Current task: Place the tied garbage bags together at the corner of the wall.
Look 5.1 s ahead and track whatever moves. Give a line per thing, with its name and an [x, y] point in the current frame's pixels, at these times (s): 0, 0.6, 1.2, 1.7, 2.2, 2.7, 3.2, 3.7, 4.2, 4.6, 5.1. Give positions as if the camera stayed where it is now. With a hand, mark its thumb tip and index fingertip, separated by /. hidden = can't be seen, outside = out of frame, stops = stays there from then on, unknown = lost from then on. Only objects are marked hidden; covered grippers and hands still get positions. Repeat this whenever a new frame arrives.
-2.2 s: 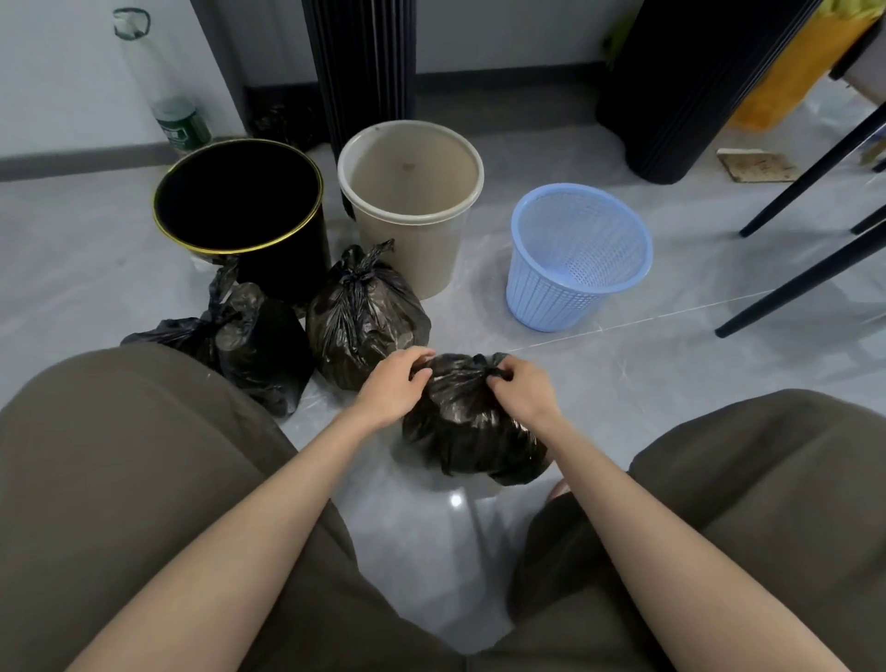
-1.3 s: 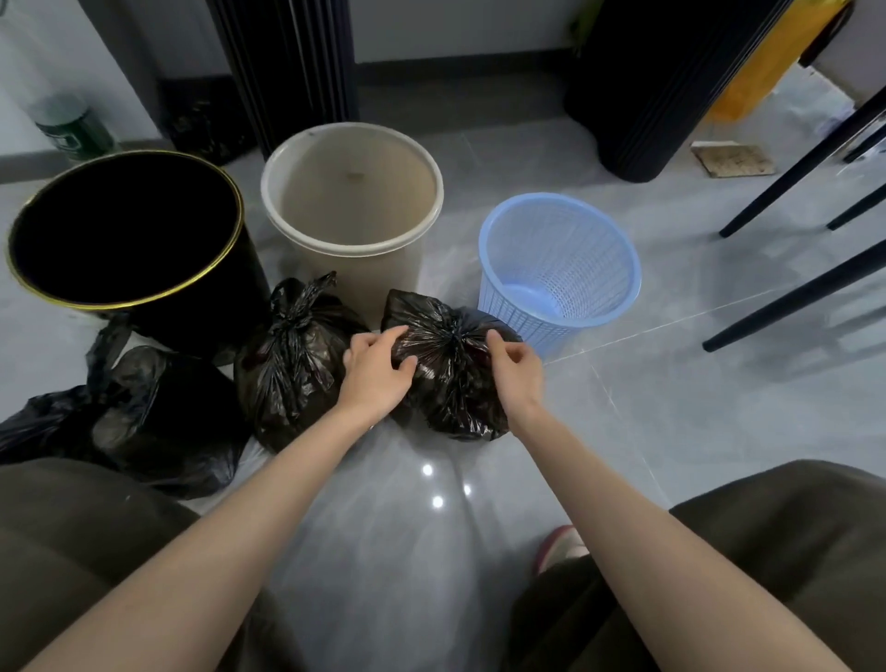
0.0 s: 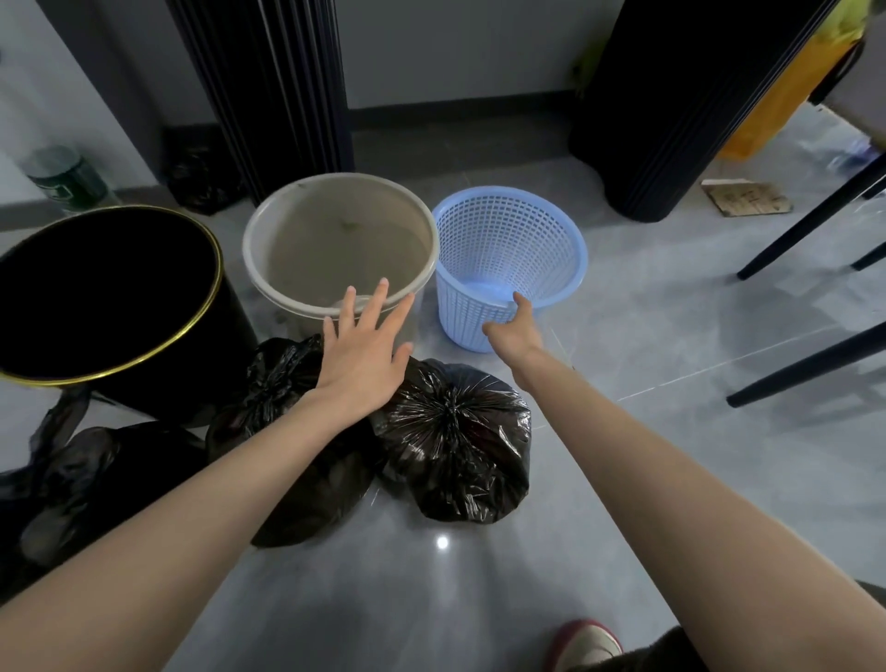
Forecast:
round black garbage bag: [293, 450] [293, 450] [262, 455] [288, 442] [255, 449] outside hidden hidden hidden outside outside
small lumpy black garbage bag: [90, 485] [90, 485] [66, 527] [96, 503] outside hidden hidden hidden hidden hidden outside
left hand: [408, 337]/[407, 285] [113, 299]/[114, 231] outside [45, 499]/[71, 474] outside unknown
right hand: [488, 327]/[516, 293] [270, 311]/[270, 296] [211, 403]/[225, 372] [281, 390]/[274, 369] [259, 419]/[238, 416] outside unknown

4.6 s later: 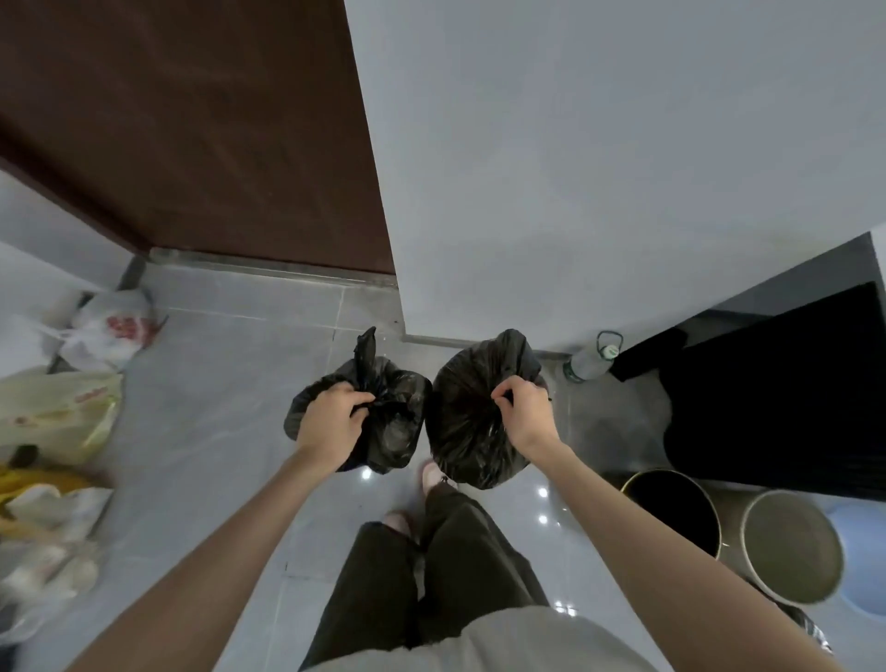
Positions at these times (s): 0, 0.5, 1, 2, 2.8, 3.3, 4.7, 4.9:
round black garbage bag: [480, 410] [470, 390] [474, 388] [471, 380] stops
small lumpy black garbage bag: [368, 413] [383, 375] [397, 375] stops
left hand: [363, 404]/[370, 390] [381, 360]/[388, 352] [399, 362]/[406, 356] [405, 367]/[405, 349] [403, 363]/[414, 340] [394, 471]/[422, 440] outside outside
right hand: [503, 395]/[496, 395] [484, 365]/[480, 363] [479, 371]/[475, 369] [462, 369]/[460, 357] [472, 380]/[465, 362] [474, 538]/[476, 501] outside outside

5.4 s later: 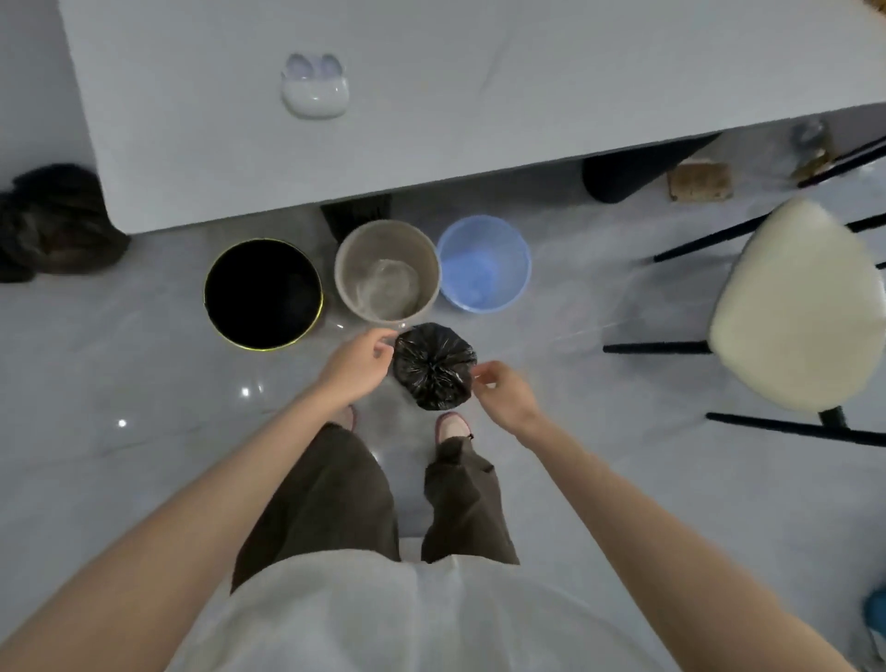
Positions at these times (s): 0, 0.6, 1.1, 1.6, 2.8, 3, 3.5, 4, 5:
shiny black garbage bag: [433, 366] [433, 366] [432, 364] [404, 394] outside outside outside outside [144, 207]
left hand: [387, 343]/[396, 332] [395, 374]/[397, 361] [403, 378]/[404, 365] [383, 394]/[377, 365] outside outside outside outside [104, 208]/[82, 173]
right hand: [479, 382]/[472, 372] [444, 385]/[443, 376] [427, 375]/[428, 380] [409, 394]/[413, 410] outside outside outside outside [120, 199]/[128, 196]

